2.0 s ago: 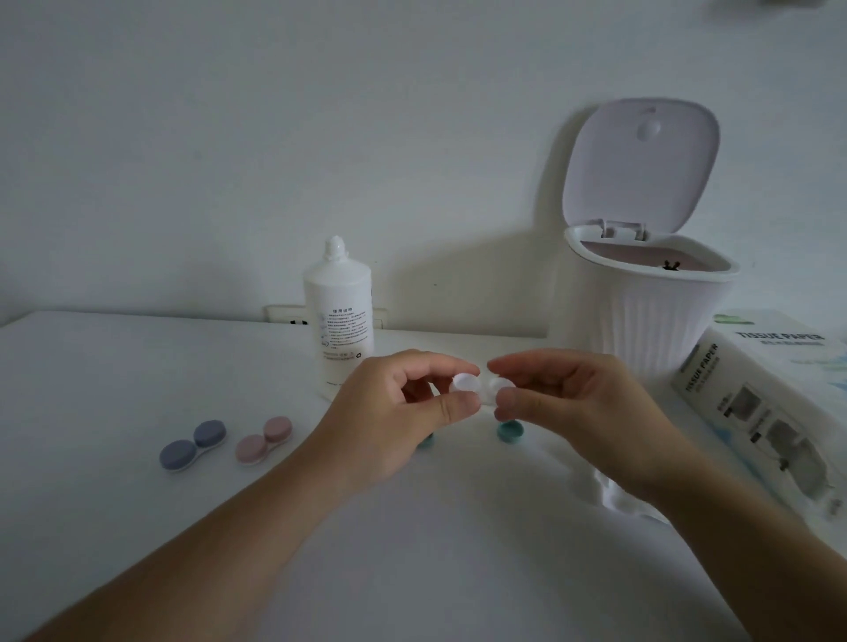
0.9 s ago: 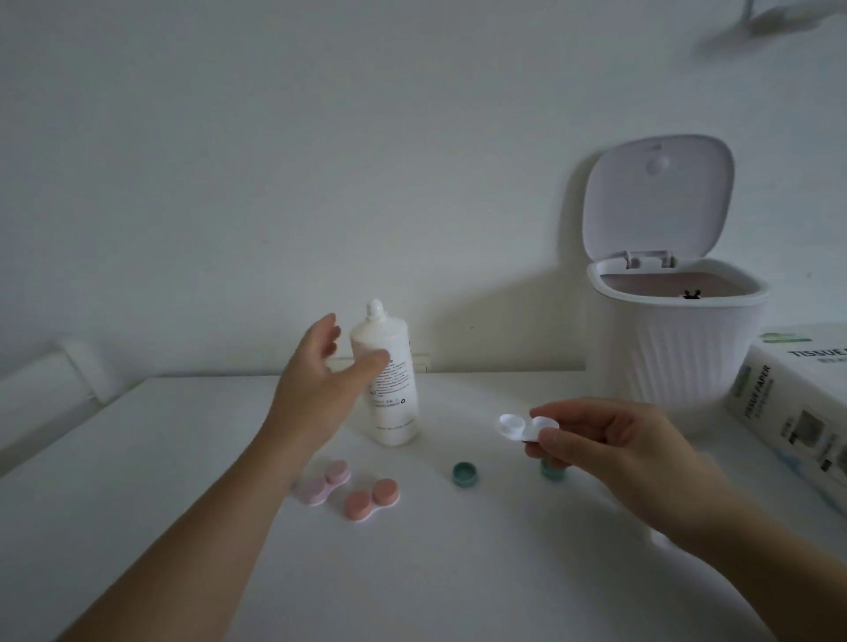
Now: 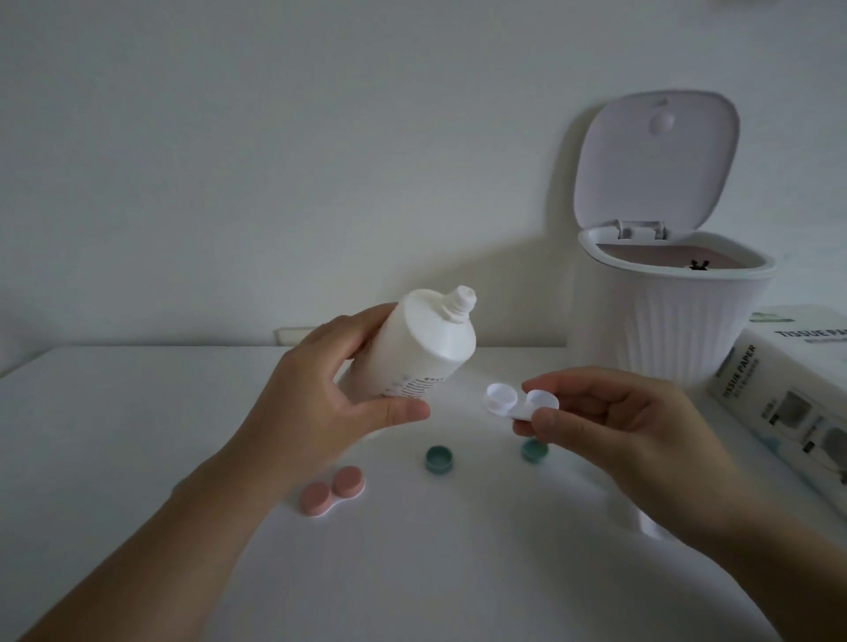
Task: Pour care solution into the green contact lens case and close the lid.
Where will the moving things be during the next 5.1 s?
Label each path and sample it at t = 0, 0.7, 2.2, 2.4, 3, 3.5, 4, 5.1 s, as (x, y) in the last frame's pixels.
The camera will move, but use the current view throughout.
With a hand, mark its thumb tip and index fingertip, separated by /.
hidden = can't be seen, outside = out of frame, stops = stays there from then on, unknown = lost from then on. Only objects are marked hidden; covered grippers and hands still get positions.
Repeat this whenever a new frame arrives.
white contact lens case base: (520, 404) (520, 411) (508, 433) (509, 434) (507, 434) (507, 433) (509, 429) (509, 425)
white care solution bottle: (408, 349) (402, 367) (401, 362) (401, 361) (400, 359) (401, 358) (400, 356) (394, 352)
left hand: (427, 410)/(407, 312) (397, 408)/(401, 325) (380, 386)/(403, 324) (378, 387)/(403, 325) (375, 386)/(402, 327) (374, 383)/(404, 324) (378, 388)/(403, 323) (398, 399)/(398, 315)
right hand: (548, 427)/(523, 394) (542, 432)/(521, 394) (516, 445)/(511, 420) (517, 444)/(511, 419) (518, 446)/(509, 420) (517, 445)/(510, 421) (518, 438)/(511, 419) (518, 435)/(510, 404)

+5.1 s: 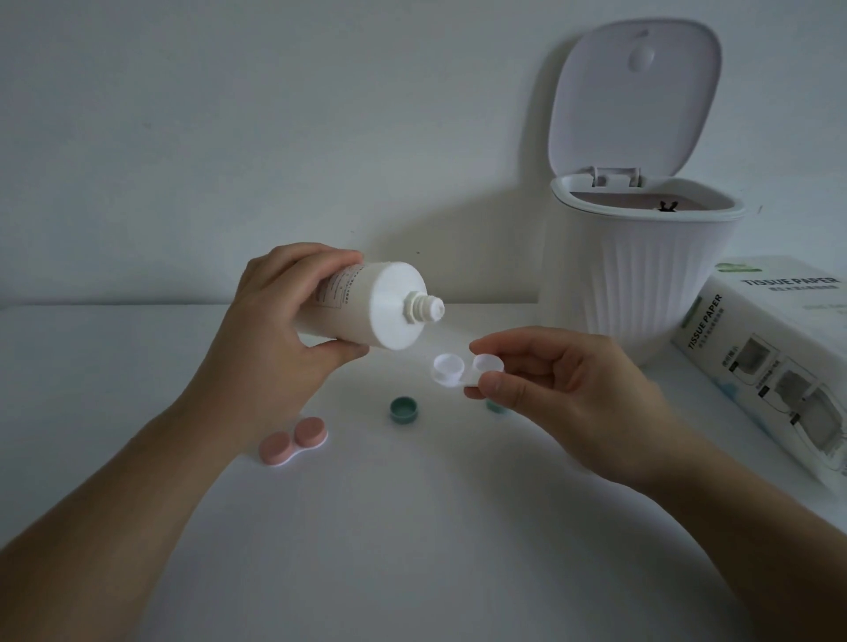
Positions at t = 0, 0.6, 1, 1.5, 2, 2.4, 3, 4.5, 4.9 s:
white contact lens case base: (467, 371) (461, 424) (465, 443) (458, 455) (456, 453) (449, 443) (472, 392) stops
white care solution bottle: (355, 302) (358, 301) (364, 304) (366, 309) (369, 310) (370, 311) (365, 329) (366, 323) (367, 322)
left hand: (362, 350)/(357, 262) (370, 352)/(357, 269) (374, 356)/(361, 276) (374, 360)/(366, 280) (377, 362)/(368, 282) (377, 362)/(367, 281) (365, 368)/(369, 293) (352, 349)/(369, 285) (353, 349)/(370, 285)
right hand: (476, 379)/(470, 350) (471, 445)/(479, 428) (472, 468)/(483, 439) (457, 484)/(483, 453) (470, 448)/(455, 430) (467, 459)/(457, 432) (487, 413)/(478, 384) (485, 402)/(474, 379) (481, 402)/(476, 380)

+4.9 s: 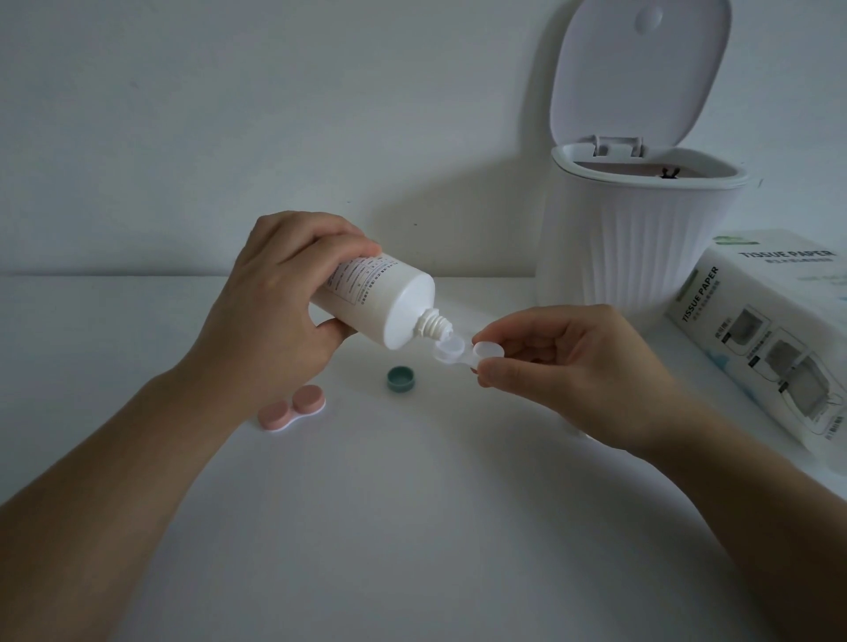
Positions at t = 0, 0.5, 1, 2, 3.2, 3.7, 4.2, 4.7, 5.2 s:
white contact lens case base: (468, 352) (469, 351) (467, 353) (468, 354) (453, 384) (444, 413) (446, 421) stops
white care solution bottle: (364, 291) (366, 291) (365, 293) (362, 292) (322, 255) (320, 266) stops
left hand: (349, 319)/(367, 253) (353, 321)/(369, 251) (353, 324)/(370, 256) (345, 318)/(364, 255) (347, 274)/(322, 236) (342, 277)/(320, 253) (341, 266)/(283, 218) (445, 410)/(437, 385) (443, 444)/(443, 406)
right hand: (478, 369)/(473, 347) (481, 368)/(474, 344) (479, 369)/(472, 345) (478, 367)/(470, 345) (471, 399)/(467, 385) (463, 427)/(454, 399) (464, 432)/(455, 409) (487, 377)/(486, 353) (476, 372)/(487, 362)

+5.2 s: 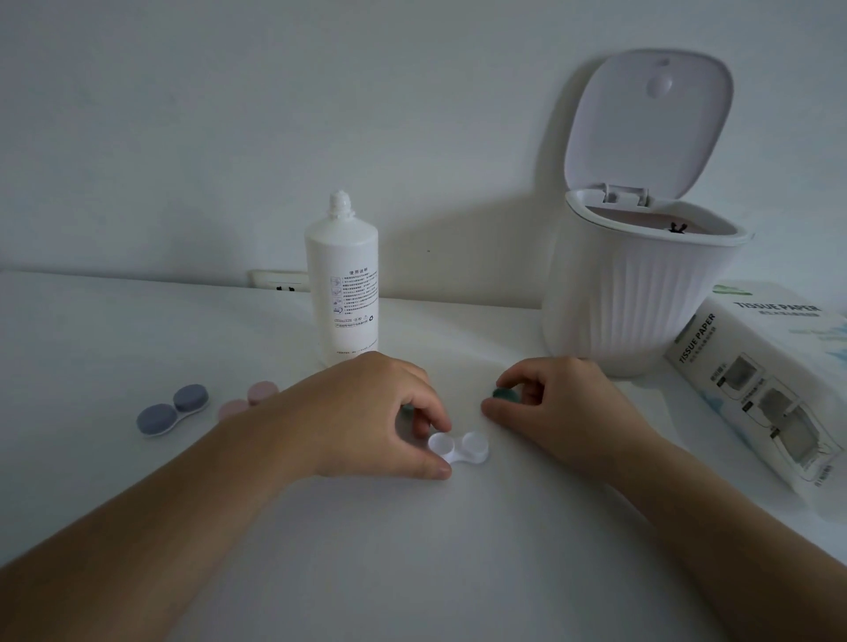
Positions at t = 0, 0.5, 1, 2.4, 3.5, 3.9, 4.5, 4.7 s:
green lens case cap: (506, 396) (499, 397) (473, 440) (479, 446) (478, 447) (477, 448) (485, 446) (485, 446)
green lens case cap: (408, 412) (408, 412) (408, 412) (408, 412) (408, 412) (408, 412) (408, 412) (416, 396)
left hand: (454, 470)/(453, 432) (453, 462)/(450, 441) (454, 462)/(452, 439) (455, 463)/(454, 439) (453, 462)/(452, 437) (456, 461)/(453, 436) (423, 414)/(441, 373) (420, 402)/(443, 378)
right hand: (484, 400)/(495, 391) (490, 412)/(500, 396) (476, 456)/(452, 401) (464, 461)/(480, 438) (473, 473)/(458, 428) (474, 465)/(468, 445) (480, 461)/(471, 440) (481, 462)/(472, 441)

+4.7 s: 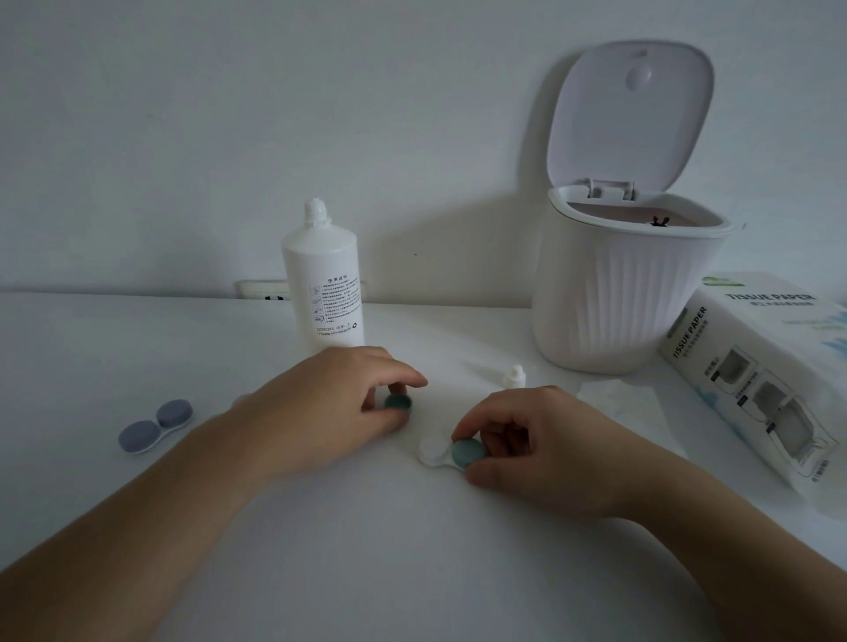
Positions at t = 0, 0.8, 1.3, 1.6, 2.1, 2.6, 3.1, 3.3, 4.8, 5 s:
green lens case cap: (398, 404) (434, 434) (435, 440) stops
left hand: (407, 408)/(430, 382) (450, 456)/(440, 422) (449, 469)/(450, 422) (449, 462)/(452, 416) (454, 468)/(465, 397) (459, 459)/(448, 416) (434, 455)/(458, 429) (452, 474)/(457, 415) (453, 466)/(446, 412) (451, 464)/(432, 432)

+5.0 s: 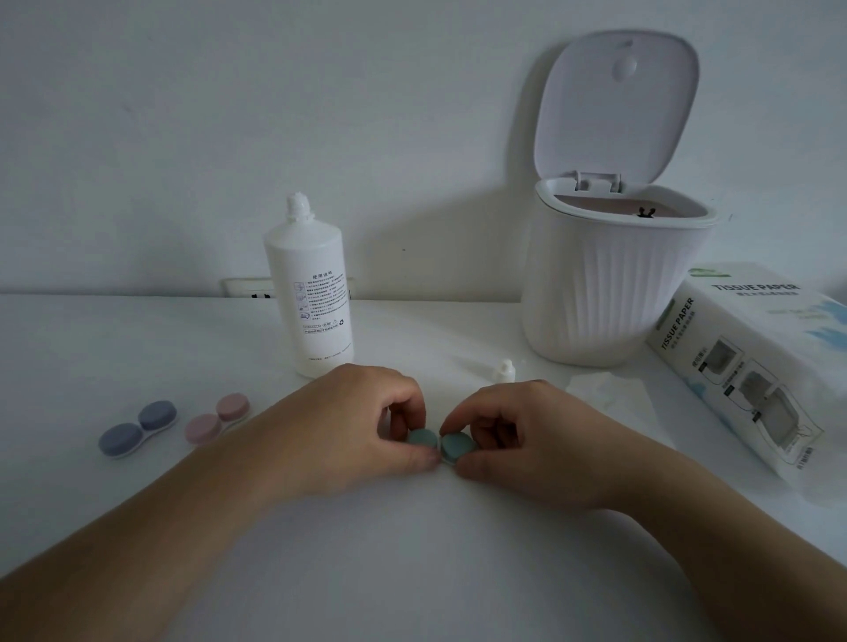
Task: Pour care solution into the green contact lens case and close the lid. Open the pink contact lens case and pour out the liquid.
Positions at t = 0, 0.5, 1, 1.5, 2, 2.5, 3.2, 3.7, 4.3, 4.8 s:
white contact lens case base: (441, 451) (437, 454) (437, 439) (423, 376) (431, 364) stops
green lens case cap: (458, 446) (455, 449) (452, 429) (437, 366) (444, 356) stops
green lens case cap: (422, 439) (420, 443) (420, 435) (410, 372) (418, 357) stops
salmon-pink contact lens case: hidden hidden hidden hidden hidden (273, 436) (406, 419) (446, 445) stops
left hand: (440, 460)/(421, 429) (436, 460)/(423, 440) (432, 449)/(424, 431) (420, 371)/(408, 368) (426, 366)/(407, 360) (288, 443)/(257, 438) (411, 440)/(394, 419) (446, 468)/(441, 430) (441, 453)/(434, 439) (438, 457)/(432, 439)
right hand: (455, 461)/(444, 439) (452, 464)/(441, 441) (462, 442)/(435, 407) (465, 420)/(445, 403) (464, 422)/(447, 409) (459, 429)/(446, 416) (453, 436)/(446, 401) (455, 450)/(461, 440) (445, 449)/(460, 442) (450, 455)/(438, 417)

